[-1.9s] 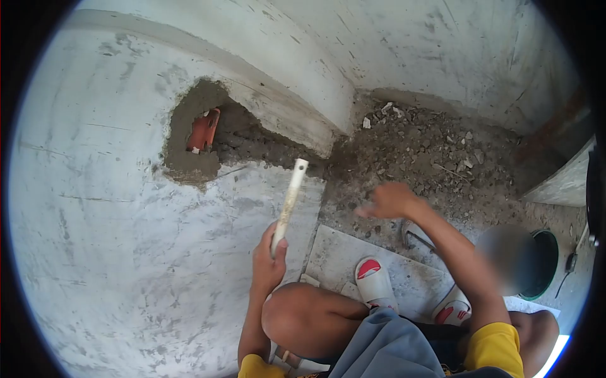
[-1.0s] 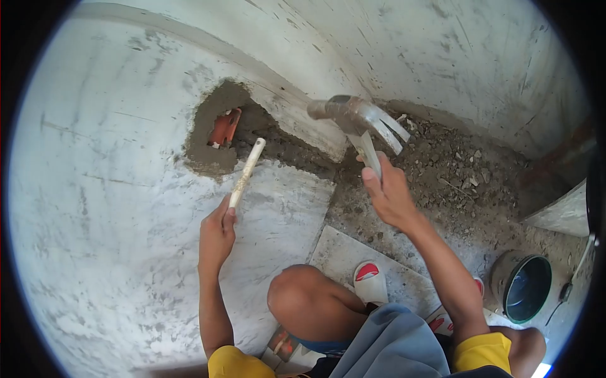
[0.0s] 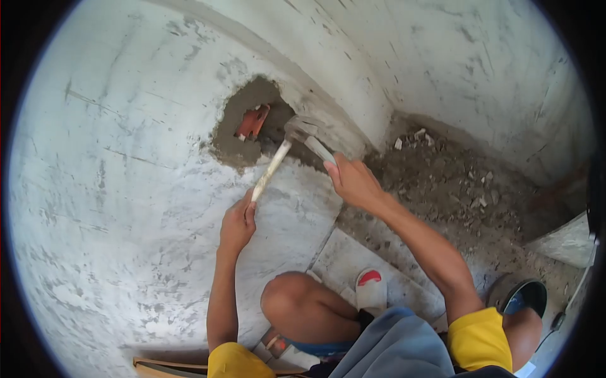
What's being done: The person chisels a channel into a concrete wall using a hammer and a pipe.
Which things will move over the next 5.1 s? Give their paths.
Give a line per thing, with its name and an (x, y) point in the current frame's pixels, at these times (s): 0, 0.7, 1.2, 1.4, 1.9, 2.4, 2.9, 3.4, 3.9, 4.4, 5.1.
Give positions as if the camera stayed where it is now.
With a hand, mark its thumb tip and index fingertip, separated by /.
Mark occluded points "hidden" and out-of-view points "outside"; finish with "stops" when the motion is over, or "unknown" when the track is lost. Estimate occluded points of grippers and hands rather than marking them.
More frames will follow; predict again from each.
white plastic pipe with a nail through one end: (269, 173) (273, 171) (297, 187) (287, 184) (259, 172) (260, 171) (262, 171) (295, 181) (309, 210) (323, 223) (360, 228)
claw hammer with grey and dark handle: (322, 153) (336, 143) (335, 167) (350, 157) (339, 148) (316, 146) (313, 146) (368, 142) (351, 145) (345, 171) (411, 214)
left hand: (253, 204)/(253, 187) (260, 205)/(259, 187) (281, 217)/(280, 200) (275, 222)/(270, 204) (245, 206)/(243, 190) (242, 206)/(243, 191) (246, 204)/(246, 189) (276, 215)/(276, 200) (287, 242)/(285, 222) (309, 247)/(309, 231) (345, 244)/(346, 232)
right hand: (326, 167)/(335, 162) (335, 157)/(345, 157) (340, 178)/(347, 176) (349, 170)/(355, 172) (336, 162)/(342, 163) (315, 167)/(327, 165) (317, 166)/(329, 159) (350, 153)/(359, 161) (328, 175)/(347, 170) (352, 186)/(363, 180) (426, 221)/(428, 211)

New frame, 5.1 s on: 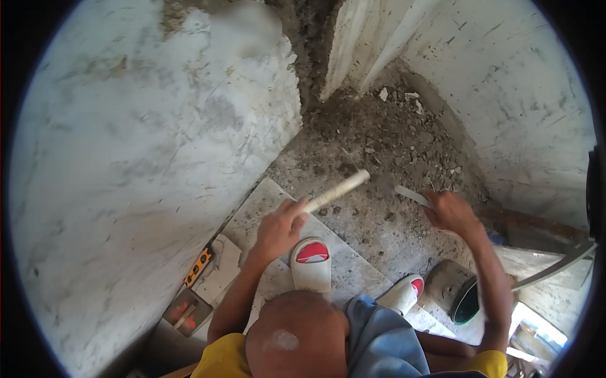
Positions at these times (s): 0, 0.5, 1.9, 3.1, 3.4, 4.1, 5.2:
white plastic pipe with a nail through one end: (331, 195) (314, 133) (323, 150) (320, 139) (317, 124) (319, 117) (334, 104)
claw hammer with grey and dark handle: (419, 198) (441, 222) (397, 150) (402, 144) (408, 137) (413, 132) (441, 137)
left hand: (304, 215)/(305, 197) (292, 162)/(295, 144) (326, 189)/(313, 172) (317, 176)/(304, 160) (316, 159)/(303, 144) (325, 152)/(313, 139) (340, 143)/(330, 135)
right hand: (425, 209)/(429, 198) (456, 230)/(455, 223) (396, 163)/(386, 155) (408, 160)/(387, 161) (412, 155)/(393, 152) (403, 154)/(391, 146) (438, 154)/(415, 136)

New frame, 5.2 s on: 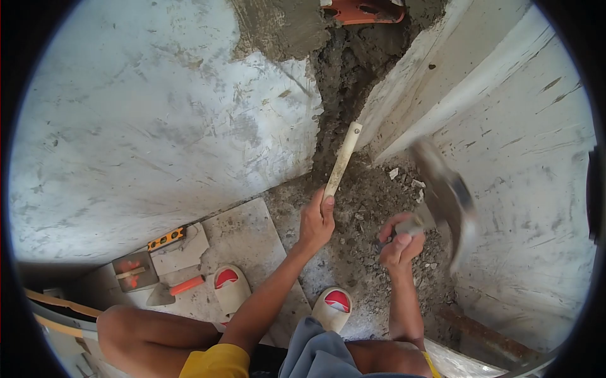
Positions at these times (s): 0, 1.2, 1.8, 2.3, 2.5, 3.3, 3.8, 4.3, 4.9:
white plastic pipe with a nail through one end: (342, 163) (333, 166) (317, 168) (345, 177) (344, 169) (313, 157) (300, 151) (310, 148) (355, 171)
claw hammer with grey and dark handle: (415, 223) (423, 200) (403, 226) (414, 216) (420, 210) (382, 187) (377, 191) (388, 205) (452, 219)
left hand: (332, 196)/(328, 187) (330, 195)/(325, 187) (308, 201)/(306, 193) (333, 225)/(327, 201) (337, 231)/(325, 198) (299, 222)/(292, 190) (285, 208)/(277, 177) (295, 214)/(285, 180) (347, 251)/(329, 205)
right hand: (403, 236)/(394, 215) (416, 218)/(399, 219) (400, 244)/(383, 236) (413, 240)/(395, 227) (419, 236)/(399, 221) (384, 216)/(367, 202) (371, 209)/(360, 206) (381, 224)/(373, 209) (454, 247)/(416, 232)

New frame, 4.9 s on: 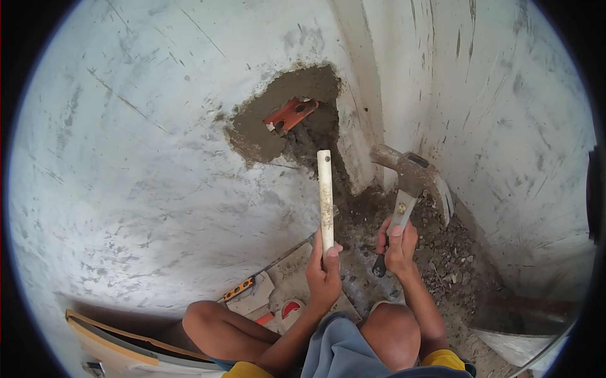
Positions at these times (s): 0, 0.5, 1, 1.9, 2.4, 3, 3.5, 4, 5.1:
white plastic pipe with a nail through one end: (327, 203) (321, 202) (324, 201) (323, 202) (321, 202) (311, 198) (368, 208) (472, 194) (525, 296)
claw hammer with grey and dark handle: (401, 210) (387, 213) (391, 204) (414, 213) (365, 195) (397, 205) (433, 225) hidden hidden
left hand: (334, 249)/(319, 226) (330, 247)/(312, 225) (337, 245)/(324, 224) (333, 245)/(321, 225) (331, 243)/(318, 224) (320, 240)/(308, 221) (357, 243)/(351, 222) (446, 201)/(445, 187) (492, 270)/(511, 252)
right hand: (399, 228)/(384, 228) (384, 229)/(372, 227) (391, 222)/(373, 220) (388, 221)/(372, 227) (369, 215)/(368, 222) (383, 221)/(374, 227) (417, 231)/(413, 243) (406, 305)/(409, 303) (391, 344)/(396, 347)

